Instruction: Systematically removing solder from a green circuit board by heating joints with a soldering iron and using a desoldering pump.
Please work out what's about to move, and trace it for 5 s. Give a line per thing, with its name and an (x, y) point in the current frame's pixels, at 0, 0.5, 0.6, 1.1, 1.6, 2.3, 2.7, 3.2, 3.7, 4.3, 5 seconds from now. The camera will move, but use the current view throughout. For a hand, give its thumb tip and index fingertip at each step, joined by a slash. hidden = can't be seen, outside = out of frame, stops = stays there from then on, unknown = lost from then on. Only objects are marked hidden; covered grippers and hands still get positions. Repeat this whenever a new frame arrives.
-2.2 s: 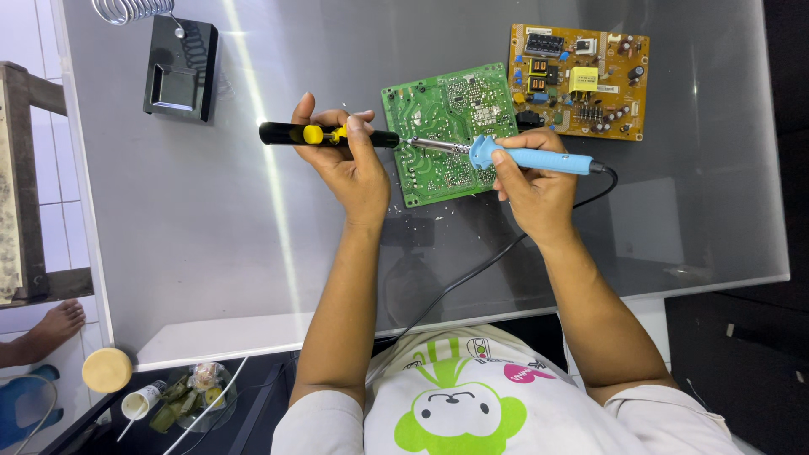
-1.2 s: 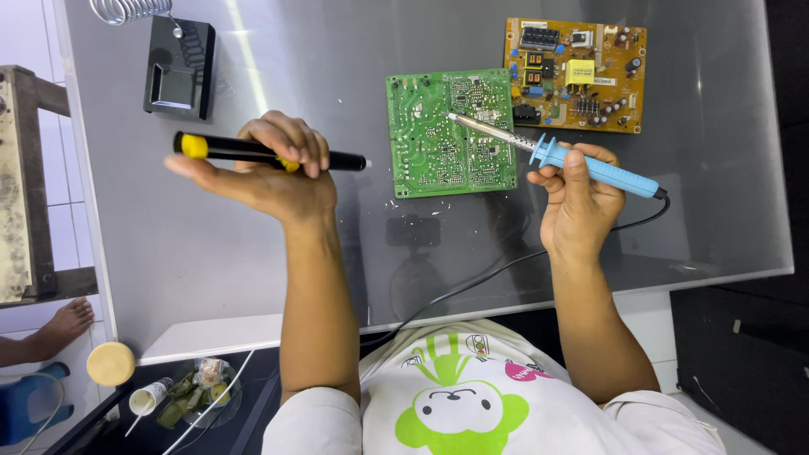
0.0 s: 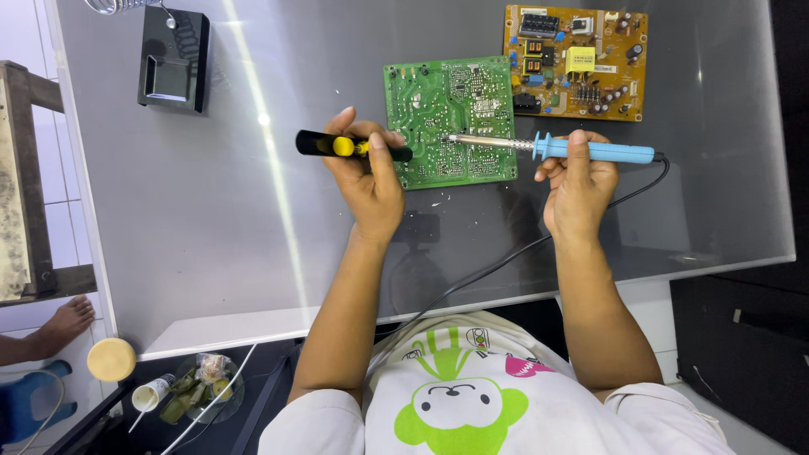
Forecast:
blue soldering iron: (554, 148) (546, 147) (545, 147) (545, 133) (540, 101) (528, 92) (527, 95) (528, 100) (530, 104) (545, 115) (575, 152)
black and yellow desoldering pump: (359, 148) (367, 151) (366, 151) (365, 152) (368, 149) (361, 134) (360, 126) (361, 124) (362, 122) (370, 121) (325, 168)
left hand: (374, 136)/(350, 114) (386, 139)/(361, 114) (385, 140)/(362, 114) (385, 139)/(360, 114) (389, 141)/(365, 115) (382, 122)/(346, 101) (377, 113)/(344, 93) (376, 110)/(344, 90) (377, 108)/(347, 88) (386, 107)/(355, 86) (246, 191)/(342, 175)
right hand: (580, 133)/(573, 135) (568, 132)/(563, 134) (568, 131)/(563, 134) (561, 121)/(563, 123) (544, 86)/(552, 88) (524, 82)/(533, 78) (521, 88)/(531, 79) (519, 96)/(530, 88) (523, 100)/(534, 92) (546, 103)/(555, 102) (594, 139)/(595, 139)

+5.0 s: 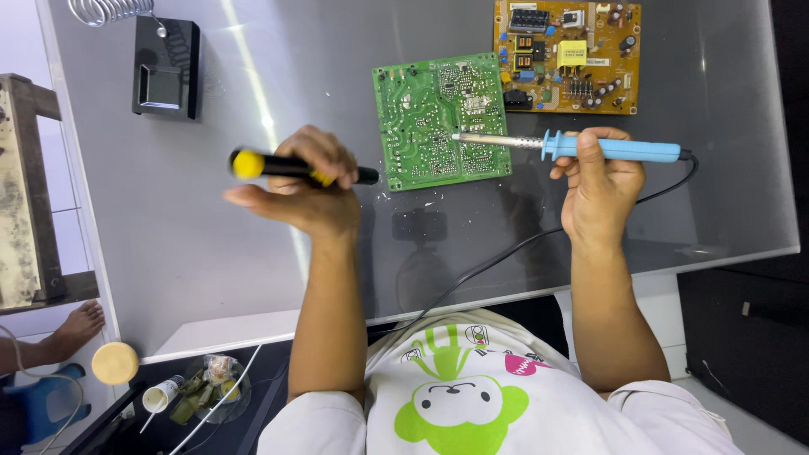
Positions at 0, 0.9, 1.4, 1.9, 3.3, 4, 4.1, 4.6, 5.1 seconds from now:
blue soldering iron: (566, 147) (551, 160) (536, 161) (537, 162) (583, 146) (553, 163) (550, 163) (544, 158) (536, 158)
black and yellow desoldering pump: (311, 171) (316, 155) (357, 163) (358, 164) (397, 152) (286, 167) (287, 166) (328, 148) (354, 160)
left hand: (232, 196)/(329, 177) (305, 135)/(293, 129) (372, 146)/(351, 133) (375, 148)/(354, 134) (419, 141)/(406, 115) (254, 150)/(252, 124) (261, 151)/(249, 125) (342, 131)/(320, 123) (377, 141)/(360, 132)
right hand: (585, 133)/(587, 133) (566, 146)/(567, 147) (549, 147)/(551, 148) (550, 149)/(553, 150) (605, 139)/(610, 137) (568, 151)/(572, 150) (565, 151)/(569, 151) (557, 148)/(562, 148) (548, 149)/(554, 147)

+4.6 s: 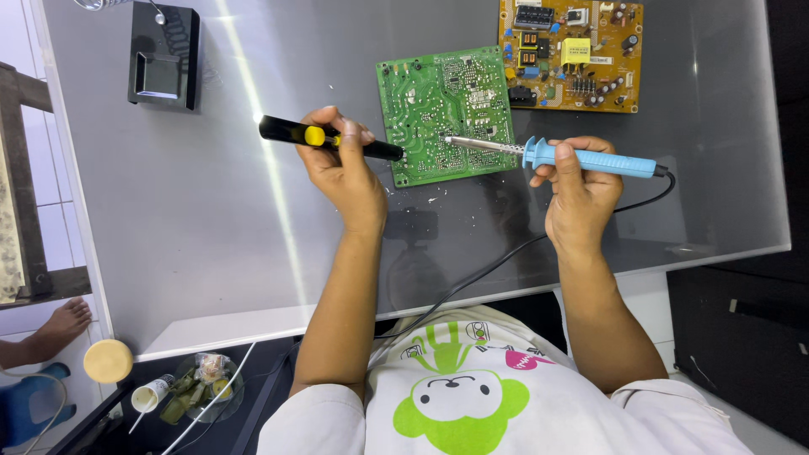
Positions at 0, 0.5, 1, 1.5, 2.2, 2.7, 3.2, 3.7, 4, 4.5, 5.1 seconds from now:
blue soldering iron: (550, 154) (543, 154) (540, 151) (542, 148) (531, 103) (514, 73) (513, 59) (508, 71) (512, 77) (517, 104) (577, 138)
black and yellow desoldering pump: (335, 140) (363, 153) (362, 152) (365, 152) (364, 153) (369, 154) (371, 151) (345, 143) (336, 146) (361, 137) (339, 140)
left hand: (350, 124)/(327, 115) (386, 134)/(369, 125) (384, 134)/(371, 124) (387, 135)/(374, 126) (386, 136)/(371, 126) (388, 141)/(374, 123) (391, 140)/(378, 122) (363, 128)/(343, 115) (355, 132)/(329, 120) (379, 125)/(356, 110) (351, 121)/(339, 118)
right hand: (564, 144)/(568, 144) (555, 145)/(560, 143) (553, 143)/(558, 141) (555, 138)/(559, 137) (524, 98)/(532, 88) (505, 72)/(511, 63) (502, 57)/(507, 50) (497, 69)/(505, 60) (502, 75)/(508, 68) (508, 105)/(516, 93) (598, 136)/(601, 129)

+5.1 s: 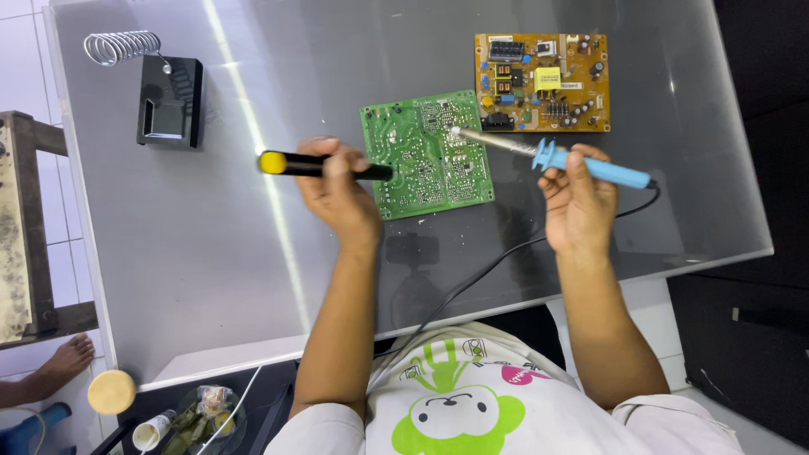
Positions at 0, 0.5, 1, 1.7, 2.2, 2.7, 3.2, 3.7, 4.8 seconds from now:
blue soldering iron: (556, 157) (498, 177) (496, 164) (522, 167) (563, 142) (533, 141) (530, 140) (528, 137) (515, 122)
black and yellow desoldering pump: (331, 167) (270, 202) (283, 177) (326, 178) (359, 215) (365, 214) stops
green circuit board: (427, 155) (413, 164) (409, 159) (420, 151) (427, 150) stops
left hand: (342, 149)/(332, 147) (234, 192)/(234, 166) (300, 162)/(257, 153) (344, 162)/(309, 139) (395, 222)/(369, 187) (397, 222)/(370, 182) (403, 220)/(369, 176) stops
right hand: (575, 153)/(578, 147) (518, 173)/(515, 168) (517, 161)/(513, 157) (540, 162)/(539, 157) (594, 131)/(578, 134) (552, 123)/(549, 128) (546, 124)/(543, 128) (539, 119)/(540, 123) (508, 111)/(517, 109)

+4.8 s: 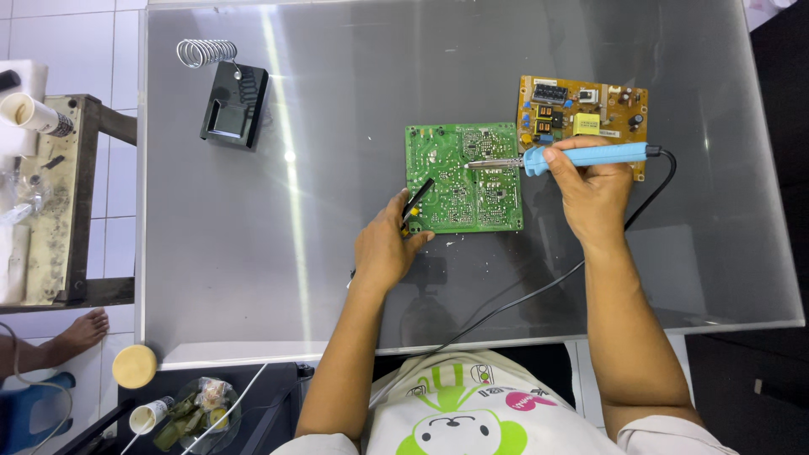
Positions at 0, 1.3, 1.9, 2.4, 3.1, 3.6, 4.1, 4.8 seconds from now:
blue soldering iron: (551, 159) (549, 160) (548, 159) (549, 159) (550, 168) (586, 172) (549, 167) (555, 187)
black and yellow desoldering pump: (396, 226) (394, 226) (395, 226) (380, 199) (412, 123) (435, 125) (366, 169) (331, 169)
left hand: (431, 238)/(405, 194) (429, 238)/(404, 194) (430, 238)/(405, 195) (411, 214)/(386, 174) (432, 113)/(404, 82) (456, 121)/(440, 90) (293, 154)/(375, 182) (297, 147)/(308, 139)
right hand: (545, 149)/(554, 147) (537, 150)/(548, 146) (538, 149)/(547, 144) (539, 149)/(548, 144) (548, 162)/(554, 158) (594, 167)/(597, 163) (564, 162)/(562, 164) (570, 182)/(572, 178)

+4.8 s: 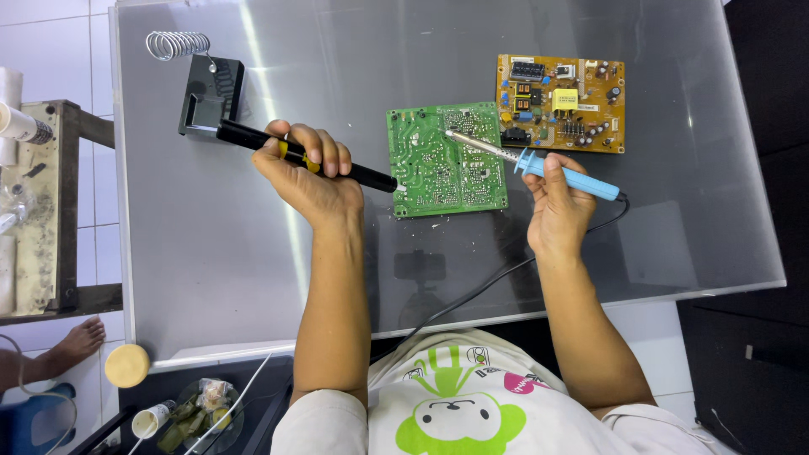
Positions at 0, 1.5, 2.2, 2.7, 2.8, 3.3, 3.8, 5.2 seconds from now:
blue soldering iron: (536, 164) (531, 157) (520, 136) (519, 136) (519, 136) (549, 137) (579, 159) (555, 171)
black and yellow desoldering pump: (308, 157) (376, 152) (363, 141) (380, 127) (381, 127) (401, 120) (352, 149) (344, 170)
left hand: (272, 136)/(283, 127) (394, 138)/(378, 131) (375, 125)/(346, 106) (395, 110)/(365, 93) (395, 110)/(367, 92) (416, 107)/(394, 83) (284, 150)/(369, 154) (354, 158)/(331, 145)
right hand: (550, 158)/(552, 155) (532, 148)/(541, 146) (514, 133)/(522, 123) (514, 135)/(521, 123) (515, 135)/(522, 123) (556, 126)/(559, 120) (598, 147)/(593, 148) (573, 164)/(565, 161)

